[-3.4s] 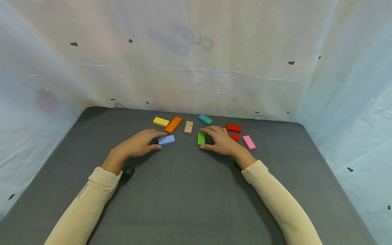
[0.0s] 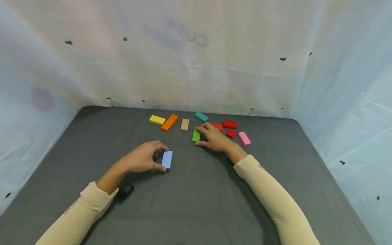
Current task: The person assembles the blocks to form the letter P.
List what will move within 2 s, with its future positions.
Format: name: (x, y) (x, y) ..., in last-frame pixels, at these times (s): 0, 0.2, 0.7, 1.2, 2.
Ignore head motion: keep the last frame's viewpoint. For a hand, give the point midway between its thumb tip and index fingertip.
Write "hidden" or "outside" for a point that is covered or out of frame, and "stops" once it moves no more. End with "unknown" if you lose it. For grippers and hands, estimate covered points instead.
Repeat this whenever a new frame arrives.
light blue block: (167, 160) (167, 160) (167, 160) (167, 167) (165, 171)
left hand: (164, 160) (165, 162) (164, 161) (165, 168) (162, 173)

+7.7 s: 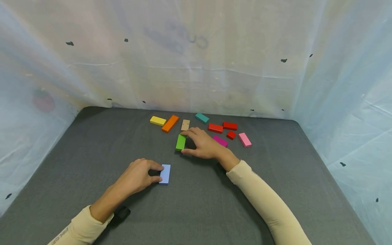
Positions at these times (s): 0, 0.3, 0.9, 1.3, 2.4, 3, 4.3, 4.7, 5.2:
green block: (181, 142) (180, 142) (174, 145) (172, 147) (170, 152) (169, 155) stops
right hand: (178, 143) (177, 144) (172, 145) (170, 148) (167, 152) (165, 156) stops

